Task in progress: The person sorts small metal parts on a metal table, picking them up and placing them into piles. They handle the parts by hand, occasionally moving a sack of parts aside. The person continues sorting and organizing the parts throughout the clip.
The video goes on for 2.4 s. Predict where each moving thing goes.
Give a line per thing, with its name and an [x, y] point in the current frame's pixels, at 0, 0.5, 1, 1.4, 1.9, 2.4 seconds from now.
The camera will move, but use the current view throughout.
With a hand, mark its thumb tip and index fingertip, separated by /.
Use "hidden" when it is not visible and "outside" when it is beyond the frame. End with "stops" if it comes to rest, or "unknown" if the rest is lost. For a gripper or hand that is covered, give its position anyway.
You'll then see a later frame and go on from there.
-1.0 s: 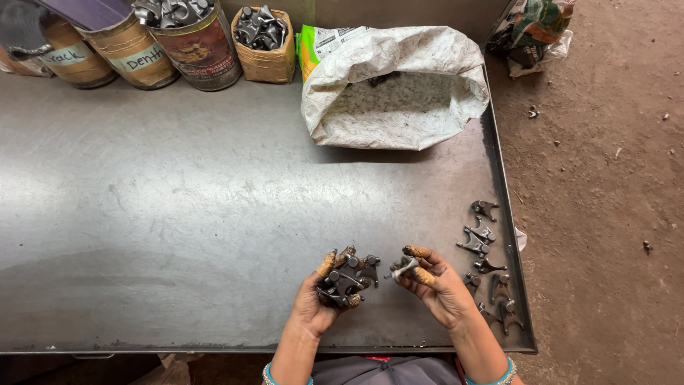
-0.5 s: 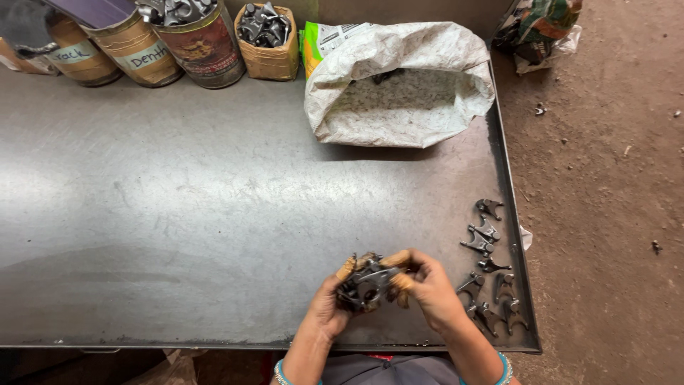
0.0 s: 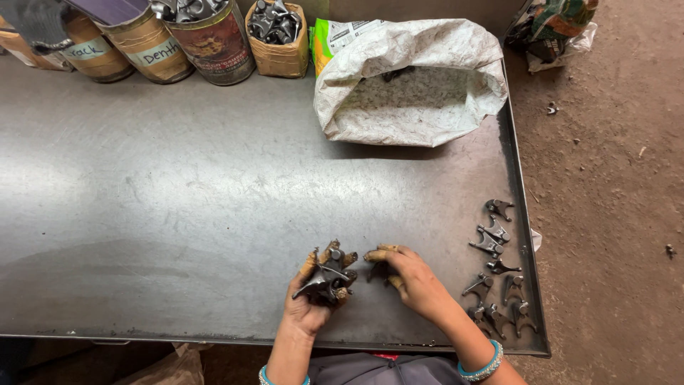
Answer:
bunch of metal shift forks: [329, 280] [334, 279] [357, 286] [377, 241] [391, 73] [399, 75]
shiny metal shift fork: [321, 282] [325, 281] [350, 289] hidden hidden hidden
dark metal shift fork: [379, 271] [398, 269] [380, 269] hidden hidden hidden
left hand: [309, 259]/[334, 251] [315, 258]/[339, 250] [340, 265]/[356, 264] [368, 218]/[387, 219] [378, 34]/[383, 51] [391, 146]/[381, 140]
right hand: [393, 282]/[370, 255] [416, 268]/[409, 254] [407, 270]/[401, 259] [418, 265]/[421, 241] [394, 260]/[398, 245] [379, 263]/[378, 248]

